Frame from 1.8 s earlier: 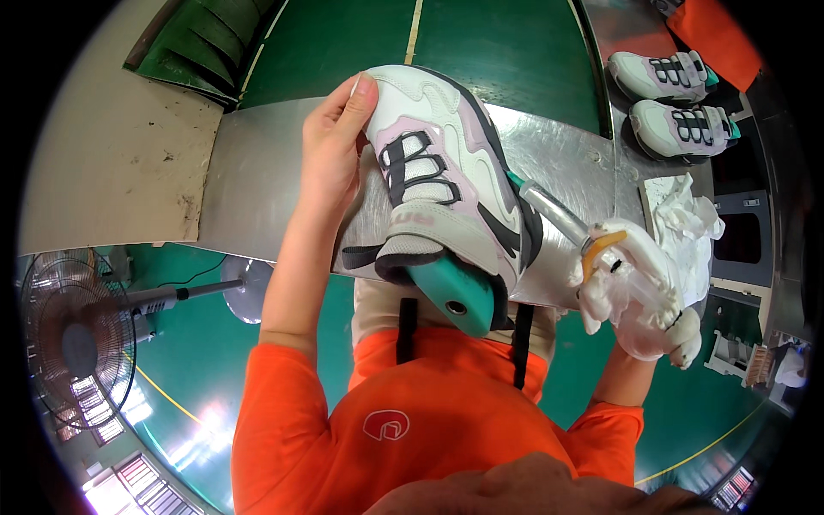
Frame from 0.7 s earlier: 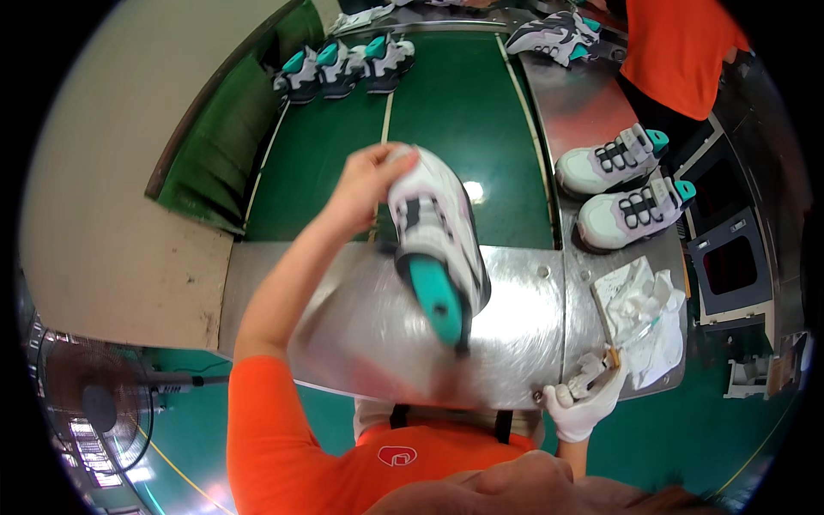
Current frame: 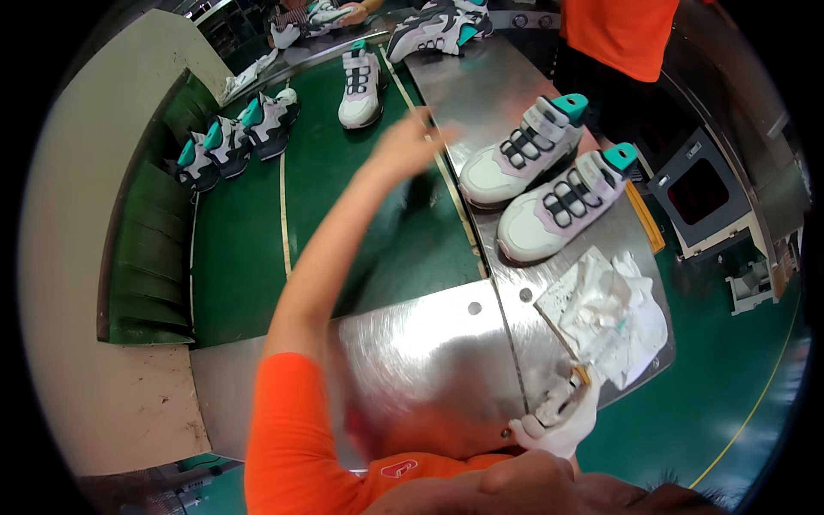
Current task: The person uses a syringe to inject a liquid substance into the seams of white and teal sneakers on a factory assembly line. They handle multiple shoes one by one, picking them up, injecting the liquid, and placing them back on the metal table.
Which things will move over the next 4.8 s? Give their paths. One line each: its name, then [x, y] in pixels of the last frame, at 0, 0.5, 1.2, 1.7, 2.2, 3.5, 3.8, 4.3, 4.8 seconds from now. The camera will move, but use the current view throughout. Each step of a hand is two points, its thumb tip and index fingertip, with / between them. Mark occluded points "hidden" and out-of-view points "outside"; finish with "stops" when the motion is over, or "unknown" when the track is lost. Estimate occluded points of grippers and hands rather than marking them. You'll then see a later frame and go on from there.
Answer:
glue syringe with teal tip: [595, 360] [570, 382] [599, 386] [517, 466] [465, 484] [500, 491] [499, 495] [480, 502] [471, 465]
white and lilac sneaker: [521, 154] [396, 292] [364, 483] [339, 482] [334, 478] [362, 484] [360, 485] [355, 495] [361, 475]
left hand: [449, 129]/[414, 109] [419, 297]/[372, 251] [337, 450]/[338, 435] [344, 492]/[340, 494] [343, 492]/[339, 495] [356, 498]/[356, 507] [353, 503]/[359, 502] [353, 505]/[354, 495] [334, 466]/[324, 444]
right hand: [515, 421]/[569, 373] [518, 439]/[574, 372] [585, 433]/[599, 368] outside/[539, 453] outside/[481, 471] outside/[516, 483] outside/[513, 488] outside/[498, 505] outside/[469, 478]

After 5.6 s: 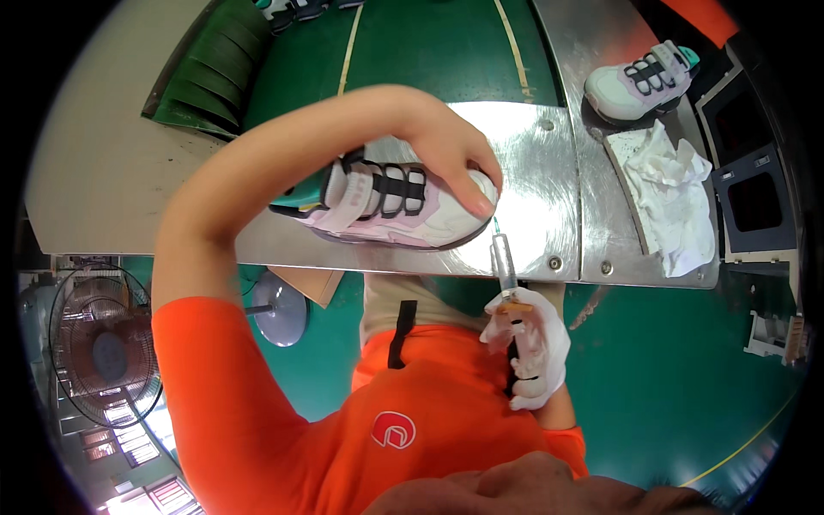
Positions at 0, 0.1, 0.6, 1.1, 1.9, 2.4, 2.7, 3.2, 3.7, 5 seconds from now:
glue syringe with teal tip: [507, 277] [515, 273] [407, 121] [411, 126] [464, 182] [512, 171] [637, 205] [646, 235] [638, 224] [593, 265]
white and lilac sneaker: [393, 200] [390, 200] [335, 195] [357, 181] [362, 182] [371, 177] [382, 154] outside outside outside
white and lilac sneaker: [640, 85] [640, 85] [640, 85] [640, 85] [640, 85] [640, 85] [640, 85] [640, 85] [655, 76] [369, 212]
left hand: [483, 210]/[488, 189] [486, 221]/[489, 202] [314, 108]/[339, 69] [292, 104]/[315, 94] [292, 104]/[319, 104] [310, 105]/[326, 101] [343, 78]/[352, 78] outside [645, 119]/[625, 65] [358, 251]/[359, 237]
right hand: [505, 370]/[509, 289] [529, 342]/[525, 284] [566, 229]/[464, 118] [487, 176]/[437, 126] [502, 210]/[488, 183] [608, 254]/[540, 179] [564, 264]/[632, 209] [571, 266]/[627, 245] [569, 282]/[625, 234] [652, 331]/[621, 261]

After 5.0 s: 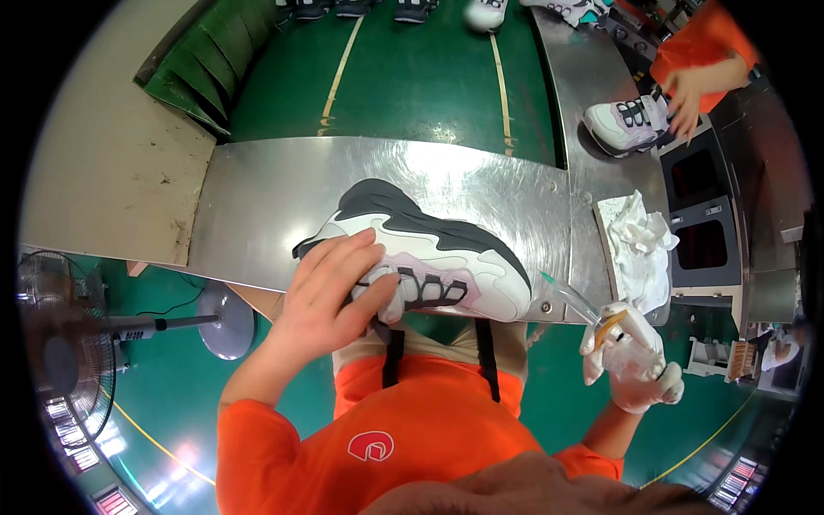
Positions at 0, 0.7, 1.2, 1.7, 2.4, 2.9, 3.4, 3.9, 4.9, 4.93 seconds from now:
glue syringe with teal tip: [586, 312] [558, 300] [568, 312] [564, 331] [563, 338] [535, 326] [511, 307] [505, 309] [512, 178] [508, 178]
white and lilac sneaker: [418, 260] [428, 253] [436, 273] [438, 280] [444, 279] [471, 251] [467, 223] [462, 220] [427, 223] [423, 222]
left hand: [379, 290]/[388, 278] [377, 287]/[384, 281] [382, 316]/[388, 301] [391, 317]/[387, 305] [398, 315]/[391, 302] [396, 278]/[417, 228] [394, 239]/[415, 171] [500, 208]/[487, 184] [372, 130]/[387, 116] [367, 129]/[383, 117]
right hand: [633, 362]/[606, 308] [593, 329]/[565, 300] [616, 345]/[577, 312] [607, 381]/[565, 326] [603, 395]/[564, 340] [522, 419]/[536, 338] [493, 394]/[514, 327] [489, 404]/[501, 323] [617, 290]/[530, 179] [611, 283]/[526, 179]

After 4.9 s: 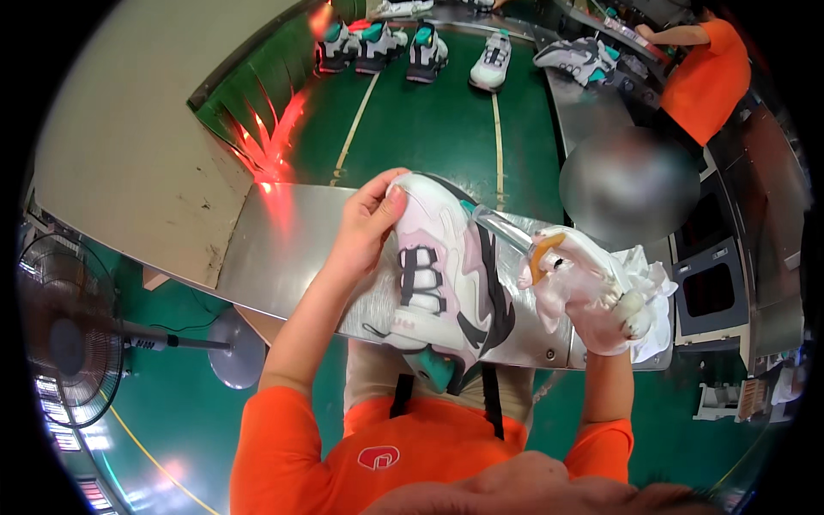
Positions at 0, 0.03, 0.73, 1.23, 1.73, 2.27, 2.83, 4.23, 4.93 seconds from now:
glue syringe with teal tip: [518, 236] [514, 236] [527, 283] [538, 303] [609, 320] [622, 315] [621, 309] [600, 335] [612, 333]
white and lilac sneaker: [444, 273] [441, 273] [440, 273] [443, 275] [448, 267] [503, 80] [513, 84] stops
white and lilac sneaker: hidden hidden hidden hidden [614, 139] [614, 139] [614, 139] [614, 139] [478, 235]
left hand: [401, 189]/[413, 176] [397, 188]/[410, 177] [387, 182]/[402, 185] [388, 183]/[402, 184] [417, 189]/[421, 185] [473, 85]/[471, 95] [596, 155]/[584, 101] [431, 304]/[425, 304] [440, 249]/[465, 217]
right hand: [607, 328]/[534, 236] [602, 323]/[531, 237] [575, 321]/[544, 286] [578, 344]/[548, 310] [573, 360]/[613, 304] [551, 349]/[609, 319] [547, 344]/[604, 313] [558, 359]/[604, 321] [581, 366]/[614, 320]

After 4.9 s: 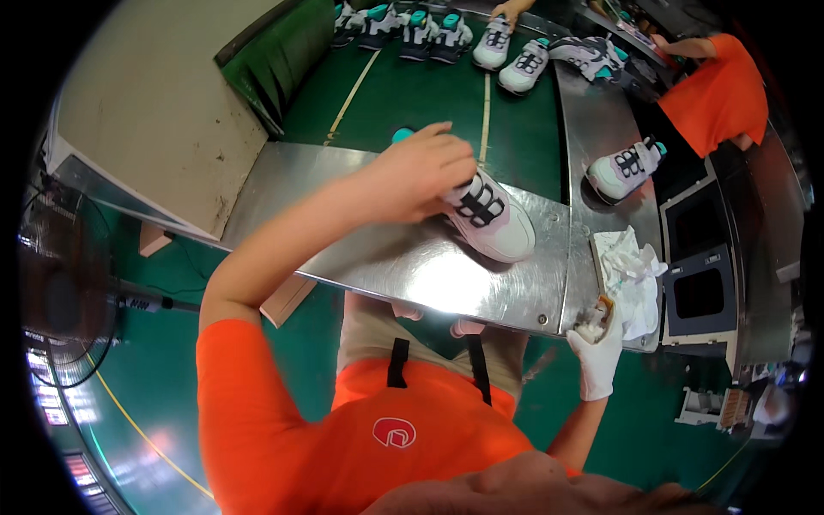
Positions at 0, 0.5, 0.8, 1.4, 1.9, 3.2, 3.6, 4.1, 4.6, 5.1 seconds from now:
glue syringe with teal tip: [603, 309] [600, 321] [561, 319] [533, 314] [543, 326] [522, 342] [505, 331] [491, 329] [489, 328] [572, 252]
white and lilac sneaker: [479, 209] [418, 280] [416, 282] [409, 281] [409, 288] [422, 276] [442, 254] [452, 244] [416, 242] [470, 252]
left hand: [445, 208]/[471, 178] [383, 299]/[392, 286] [379, 290]/[389, 284] [378, 288]/[384, 282] [385, 323]/[387, 299] [392, 307]/[403, 269] [409, 263]/[419, 215] [421, 260]/[438, 199] [486, 273]/[488, 261] [491, 202]/[502, 164]
right hand: [571, 337]/[605, 297] [603, 354]/[603, 308] [633, 376]/[579, 323] [570, 336]/[542, 314] [573, 359]/[556, 330] [522, 454]/[527, 356] [484, 416]/[504, 343] [469, 414]/[491, 345] [472, 413]/[486, 341] [629, 367]/[572, 252]

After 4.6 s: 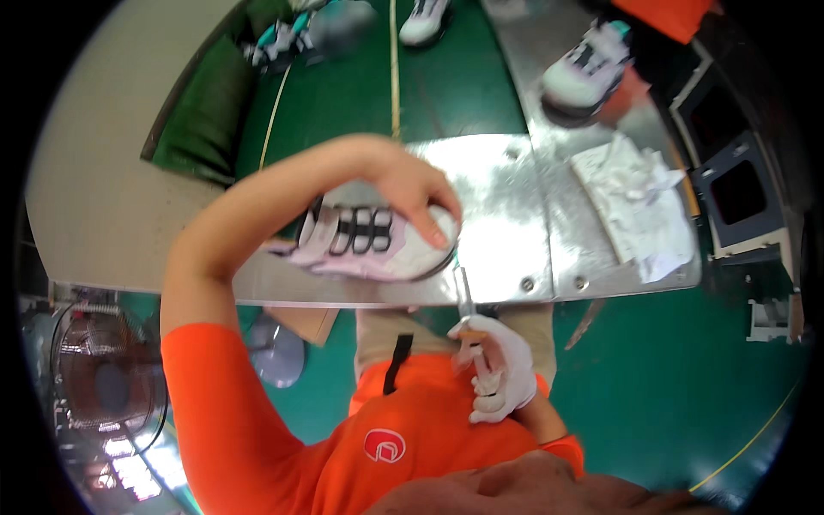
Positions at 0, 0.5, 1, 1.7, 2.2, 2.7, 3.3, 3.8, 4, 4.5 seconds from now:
glue syringe with teal tip: [467, 309] [423, 212] [396, 153] [459, 193] [475, 215] [512, 216] [612, 227] [619, 254] [621, 264] [610, 255]
white and lilac sneaker: [367, 238] [349, 270] [358, 220] [372, 211] [373, 214] [377, 211] [424, 63] [452, 8] stops
left hand: [439, 249]/[450, 232] [331, 188]/[357, 132] [316, 150]/[332, 129] [312, 147]/[336, 144] [312, 147]/[335, 145] [321, 146]/[341, 144] [371, 45]/[382, 55] [442, 31]/[419, 36] [437, 41]/[393, 24] [538, 37]/[511, 17]
right hand: [468, 409]/[465, 325] [565, 387]/[466, 203] [526, 216]/[433, 145] [522, 221]/[484, 189] [529, 236]/[496, 214] [611, 282]/[540, 208] [537, 289]/[596, 239] [582, 267]/[596, 272] [587, 273]/[597, 285] [582, 276]/[587, 279]

